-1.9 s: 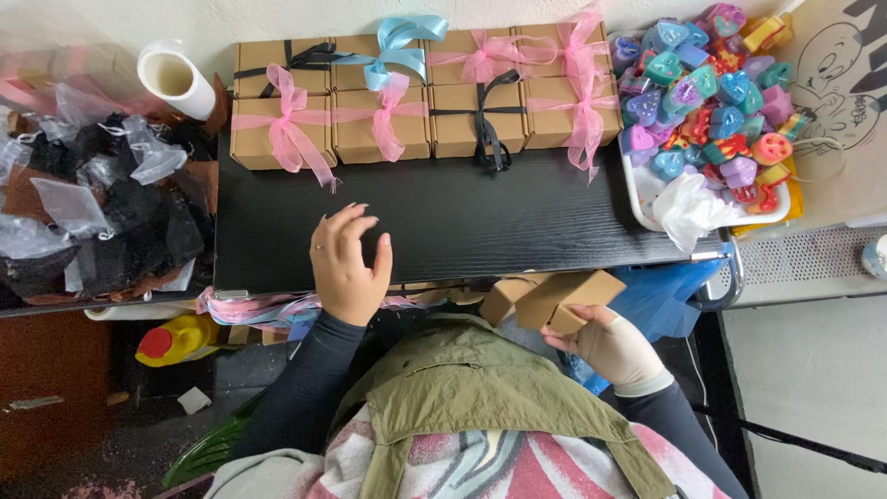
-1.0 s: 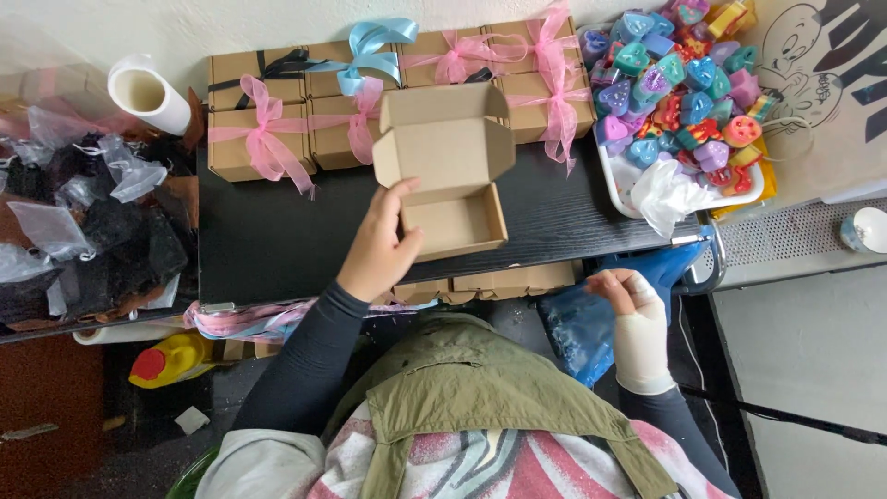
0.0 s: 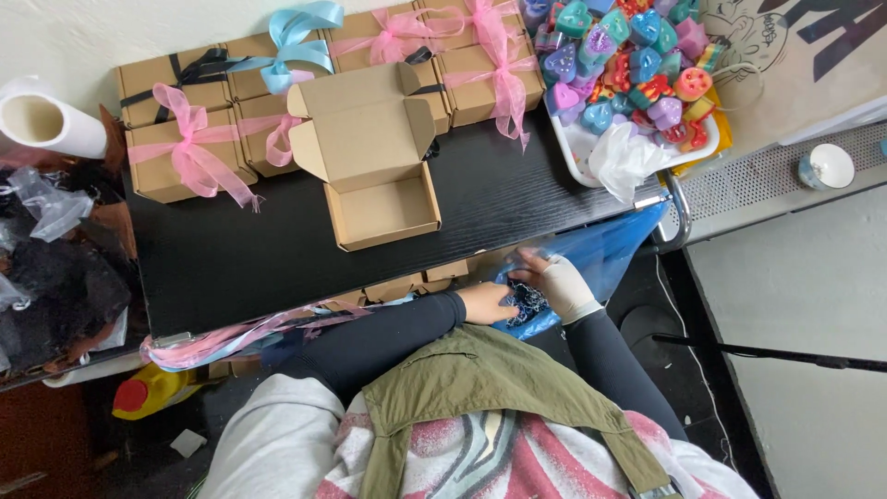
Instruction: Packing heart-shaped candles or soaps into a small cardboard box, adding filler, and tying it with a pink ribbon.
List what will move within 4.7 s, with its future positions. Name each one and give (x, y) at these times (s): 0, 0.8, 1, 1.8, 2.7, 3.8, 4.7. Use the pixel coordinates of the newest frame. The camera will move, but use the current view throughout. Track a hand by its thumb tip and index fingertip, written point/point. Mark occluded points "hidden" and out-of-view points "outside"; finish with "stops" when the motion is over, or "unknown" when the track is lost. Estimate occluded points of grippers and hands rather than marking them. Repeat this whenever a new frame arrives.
clump of black and white shredded paper: (524, 298) (512, 288) (517, 277) (541, 268) (616, 251) (546, 283) (605, 259)
blue plastic bag: (582, 270) (577, 269) (591, 265) (589, 258) (569, 270) (584, 258) (564, 269)
left hand: (518, 312)/(503, 303) (495, 288)/(498, 261) (509, 303)/(503, 258) (507, 290)/(495, 291) (501, 297)/(485, 297) (513, 289)/(503, 296) (506, 302)/(510, 267)
right hand: (533, 253)/(519, 254) (515, 287)/(506, 273) (527, 274)/(527, 259) (549, 262)/(546, 244) (596, 247)/(616, 225) (550, 290)/(539, 275) (635, 236)/(608, 237)

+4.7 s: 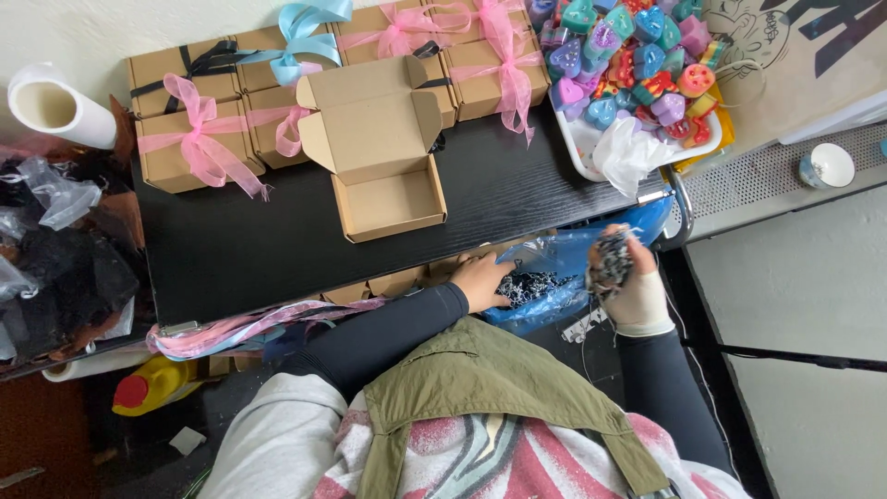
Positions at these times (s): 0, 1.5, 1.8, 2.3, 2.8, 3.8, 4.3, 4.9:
clump of black and white shredded paper: (611, 261) (449, 311) (424, 266) (381, 190) (388, 223) (398, 218) stops
left hand: (509, 302)/(513, 268) (430, 217)/(483, 194) (442, 229)/(477, 224) (400, 197)/(387, 147) (384, 269)/(362, 252) (409, 251)/(386, 236) (401, 257)/(386, 233) (409, 256)/(396, 232)
right hand: (642, 238)/(614, 239) (432, 345)/(422, 271) (453, 220)/(430, 187) (449, 251)/(451, 203) (458, 266)/(451, 233) (426, 269)/(414, 227) (426, 264)/(417, 221) (442, 260)/(441, 220)

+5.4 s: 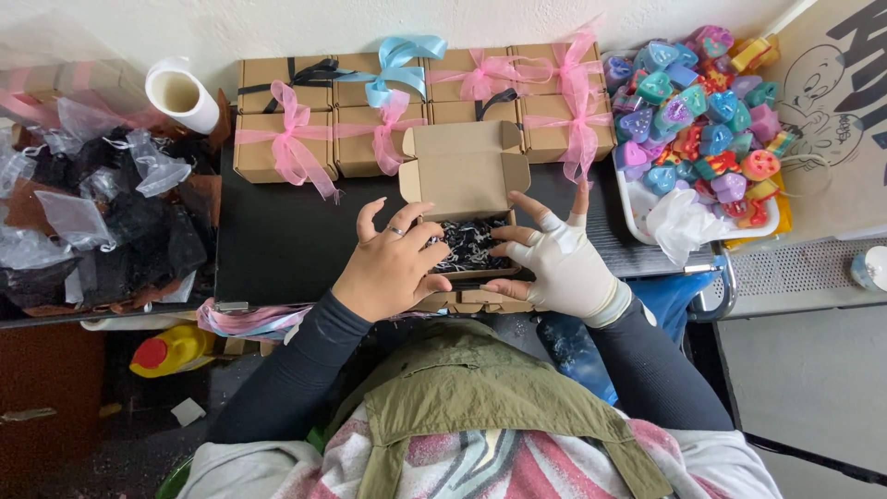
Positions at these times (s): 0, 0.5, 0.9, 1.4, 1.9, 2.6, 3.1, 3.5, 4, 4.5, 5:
clump of black and white shredded paper: (468, 245) (497, 236) stops
crumpled white tissue: (682, 225) (682, 225) (689, 223) (736, 183) (717, 132) (572, 318) (569, 335) (569, 331) (526, 300) (548, 313) (549, 311)
purple and teal heart candle: hidden hidden hidden hidden hidden (532, 329) (523, 319) (517, 306) (491, 277) (530, 326) (518, 317)
left hand: (456, 281)/(439, 254) (455, 292)/(442, 275) (468, 271)/(466, 246) (479, 275)/(458, 222) (478, 276)/(458, 224) (512, 327)/(532, 292) (506, 331)/(512, 250) (505, 329)/(519, 273) (500, 297)/(486, 257) (530, 348)/(540, 314) (506, 325)/(516, 297)
right hand: (489, 292)/(500, 252) (597, 223)/(610, 231) (643, 225)/(675, 224) (710, 183)/(725, 162) (664, 130)/(709, 107) (545, 361)/(534, 299) (520, 340)/(520, 293) (533, 310)/(533, 297) (501, 310)/(509, 247) (553, 341)/(500, 301) (526, 322)/(518, 323)

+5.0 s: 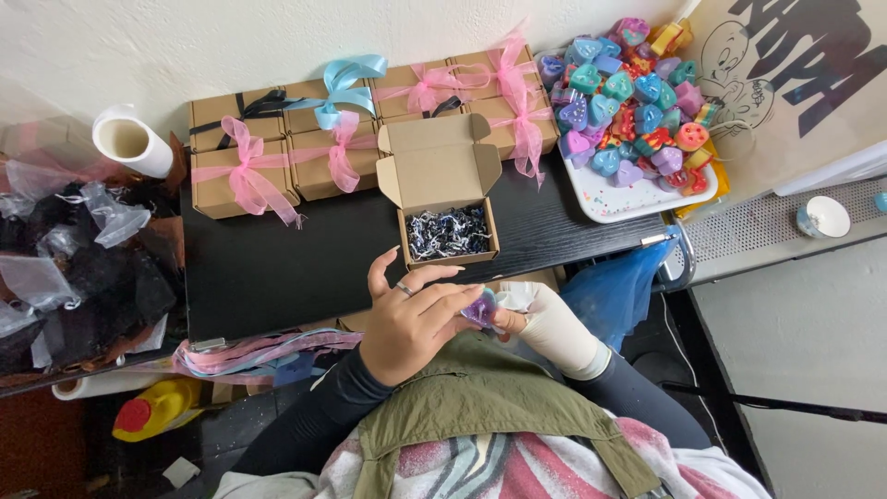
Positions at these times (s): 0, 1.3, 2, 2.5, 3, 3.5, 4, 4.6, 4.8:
crumpled white tissue: (510, 299) hidden (547, 311) (525, 255) (494, 296) (506, 276) (502, 293) (495, 306) (565, 273)
purple and teal heart candle: (481, 309) (343, 253) (332, 255) stops
round red candle: hidden (692, 184) (497, 294) (479, 293) (454, 277) (477, 301) (482, 312) (462, 294) (376, 262)
left hand: (473, 319)/(477, 290) (351, 270)/(336, 244) (486, 317)/(495, 264) (476, 316)/(479, 275) (470, 291)/(450, 242) (488, 321)/(479, 281) (480, 330)/(492, 296) (470, 320)/(466, 270) (398, 280)/(367, 240)
right hand: (494, 314)/(488, 317) (662, 198)/(701, 186) (505, 325)/(504, 269) (535, 269)/(528, 211) (487, 311)/(486, 233) (530, 301)/(495, 235) (492, 335)/(464, 314) (477, 313)/(471, 327) (540, 269)/(538, 286)

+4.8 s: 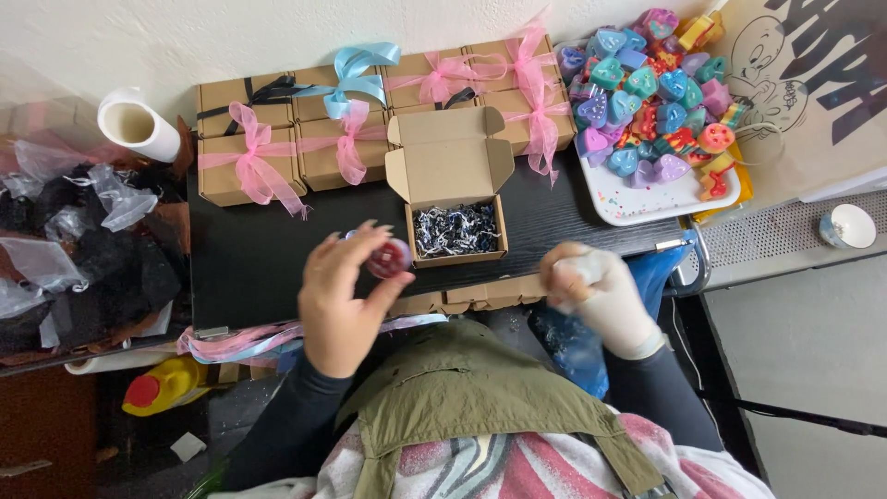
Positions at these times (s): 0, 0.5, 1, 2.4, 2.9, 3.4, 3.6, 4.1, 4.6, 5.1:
crumpled white tissue: (579, 272) (684, 173) (610, 247) (503, 313) (481, 291) (494, 333) (496, 323) (545, 249) (656, 200) (658, 190)
round red candle: (388, 258) (312, 263) (303, 254) stops
lilac heart candle: (669, 168) (673, 163) (568, 233) (460, 303) (453, 319) (475, 324) (471, 316) (410, 296) (349, 297) (355, 274)
left hand: (409, 275)/(379, 235) (331, 276)/(305, 250) (383, 268)/(365, 237) (470, 320)/(469, 278) (465, 342)/(450, 288) (482, 356)/(489, 304) (479, 345)/(484, 298) (431, 316)/(411, 276) (362, 305)/(342, 289) (372, 287)/(333, 273)
right hand: (554, 267)/(550, 284) (652, 182)/(689, 157) (571, 238)/(585, 233) (480, 306)/(482, 286) (491, 317)/(459, 274) (501, 332)/(465, 319) (489, 318)/(466, 321) (530, 262)/(557, 235) (616, 211)/(638, 205) (635, 208)/(666, 186)

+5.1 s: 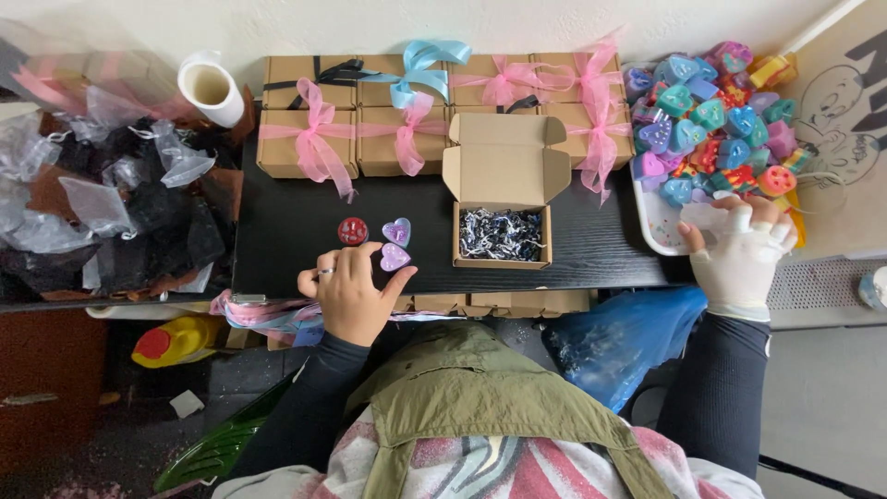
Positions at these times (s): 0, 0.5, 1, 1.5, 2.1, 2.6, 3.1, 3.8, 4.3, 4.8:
crumpled white tissue: (714, 218) (734, 198) (729, 221) (709, 227) stops
brown organza pouch: (224, 189) (224, 189) (208, 189) (211, 177) (293, 236) (332, 259) (310, 248) hidden hidden hidden
left hand: (414, 268)/(379, 248) (327, 259)/(300, 240) (224, 217)/(180, 196) (153, 185)/(136, 193) (246, 225)/(264, 207) (282, 252)/(312, 238) (271, 256)/(279, 239) (165, 198)/(125, 199) (162, 202)/(162, 205) (168, 158)/(159, 161)
right hand: (684, 233)/(721, 215) (683, 206)/(721, 184) (678, 199)/(702, 199) (567, 215)/(575, 237) (569, 212)/(573, 228) stops

